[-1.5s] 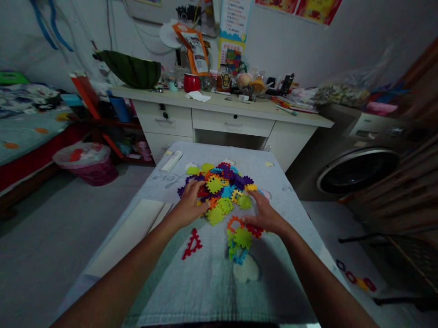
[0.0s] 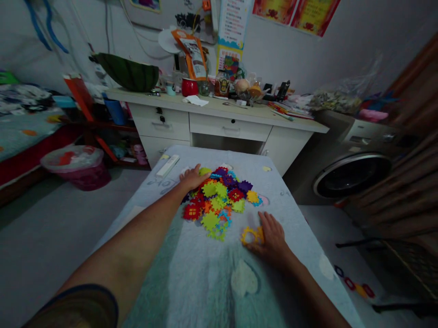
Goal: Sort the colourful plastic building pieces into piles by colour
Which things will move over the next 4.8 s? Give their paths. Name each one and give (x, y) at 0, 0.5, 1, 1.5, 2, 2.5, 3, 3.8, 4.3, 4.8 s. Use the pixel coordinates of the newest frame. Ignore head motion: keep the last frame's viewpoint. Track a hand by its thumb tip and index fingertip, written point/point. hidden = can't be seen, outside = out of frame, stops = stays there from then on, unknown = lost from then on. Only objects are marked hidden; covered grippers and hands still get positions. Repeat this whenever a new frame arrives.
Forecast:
left hand: (209, 174)/(199, 166) (222, 187)/(224, 177) (199, 228)/(190, 193) (205, 213)/(203, 196) (206, 201)/(214, 189) (216, 182)/(218, 165) (205, 186)/(206, 179) (193, 184)/(187, 180) (207, 203)/(195, 182) (210, 248)/(204, 202)
right hand: (248, 243)/(258, 213) (230, 213)/(231, 197) (241, 180)/(243, 175) (228, 190)/(231, 182) (230, 188)/(232, 185) (235, 184)/(235, 187) (239, 180)/(238, 179) (246, 181)/(246, 181) (235, 178)/(233, 180) (218, 169)/(222, 169)

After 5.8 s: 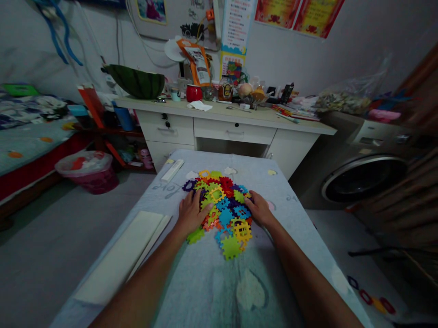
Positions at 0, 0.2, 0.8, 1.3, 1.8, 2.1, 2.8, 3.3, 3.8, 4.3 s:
lime green plastic piece: hidden hidden hidden hidden (247, 181) (266, 173) stops
red square frame piece: hidden hidden hidden hidden hidden hidden hidden hidden (229, 179) (268, 185)
left hand: (208, 204)/(201, 191) (209, 205)/(203, 191) (201, 198)/(199, 189) (198, 196)/(197, 188) stops
right hand: (245, 198)/(247, 192) (238, 202)/(241, 189) (219, 248)/(225, 212) (235, 194)/(236, 190) (246, 185)/(249, 181) (266, 176)/(268, 173) (264, 180)/(262, 177) (260, 180)/(260, 175) (236, 188)/(231, 186) (271, 183)/(272, 180)

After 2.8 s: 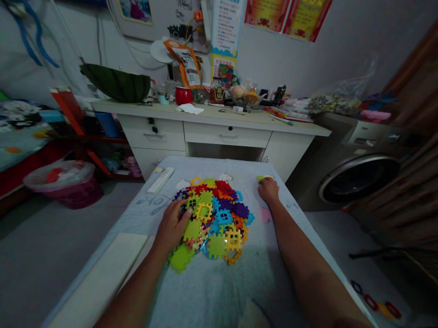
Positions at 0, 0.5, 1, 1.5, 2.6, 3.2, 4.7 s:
red square frame piece: hidden hidden (224, 191) (268, 195) (272, 197) (266, 198) (266, 198)
purple plastic piece: hidden hidden hidden hidden hidden (239, 208) (231, 174)
right hand: (261, 187)/(259, 183) (258, 186)/(257, 181) (232, 197)/(227, 195) (270, 190)/(270, 186) (270, 199)/(272, 195) (255, 201)/(254, 197) (233, 179)/(232, 175)

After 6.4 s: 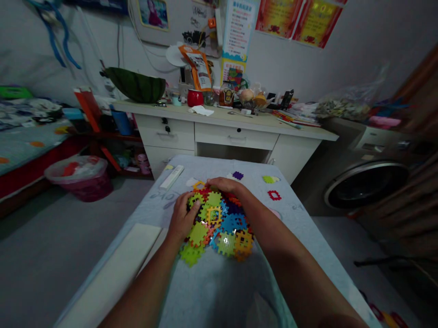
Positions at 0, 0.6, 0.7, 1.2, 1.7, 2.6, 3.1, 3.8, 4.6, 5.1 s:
red square frame piece: hidden (228, 192) (229, 191) (273, 182) (278, 195) stops
orange triangle piece: hidden hidden hidden (239, 201) (239, 201) (242, 203) (288, 208) hidden hidden (288, 216)
purple gear piece: hidden hidden hidden hidden hidden hidden (244, 201) (244, 201) (253, 191) (240, 176)
right hand: (206, 181)/(205, 190) (231, 196)/(229, 187) (231, 194)/(229, 186) (278, 183)/(280, 182) (286, 197)/(287, 198) (244, 207)/(242, 205) (290, 213)/(287, 204) (274, 219)/(269, 208) (260, 189)/(258, 190) (246, 178)/(245, 177)

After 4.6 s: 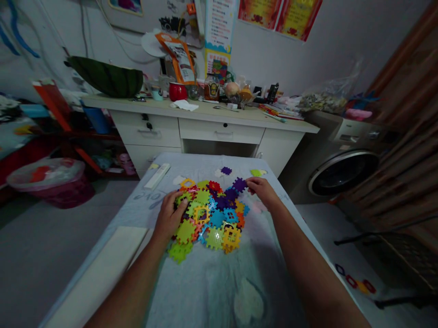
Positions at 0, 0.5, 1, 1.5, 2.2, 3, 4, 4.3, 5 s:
purple gear piece: (240, 185) (228, 171) stops
red toothed plastic piece: (214, 187) (214, 187) (215, 185) (237, 175) (266, 187) stops
purple gear piece: hidden hidden hidden (231, 194) (231, 194) (231, 193) (222, 173) stops
right hand: (246, 183)/(244, 184) (234, 173)/(233, 172) (219, 189)/(215, 183) (239, 176)/(239, 174) (276, 195)/(272, 191) (240, 199)/(230, 187) (224, 173)/(224, 171) (233, 178)/(230, 174) (242, 189)/(244, 186)

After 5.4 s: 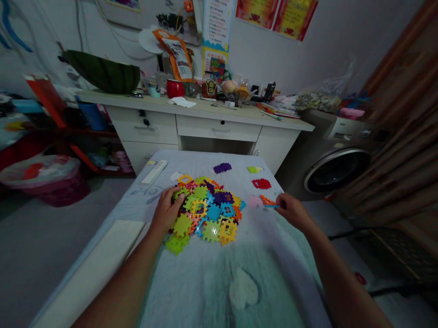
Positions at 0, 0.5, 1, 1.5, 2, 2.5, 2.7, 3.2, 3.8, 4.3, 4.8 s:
light blue square frame piece: (272, 207) (273, 219) stops
right hand: (277, 209)/(278, 208) (276, 228)/(272, 215) (282, 228)/(270, 217) (261, 189)/(267, 181) (249, 174)/(251, 176) (250, 176)/(252, 174) (248, 175)/(251, 175) (248, 174)/(250, 173) (255, 181)/(259, 173) (260, 187)/(256, 179) (258, 182)/(260, 169)

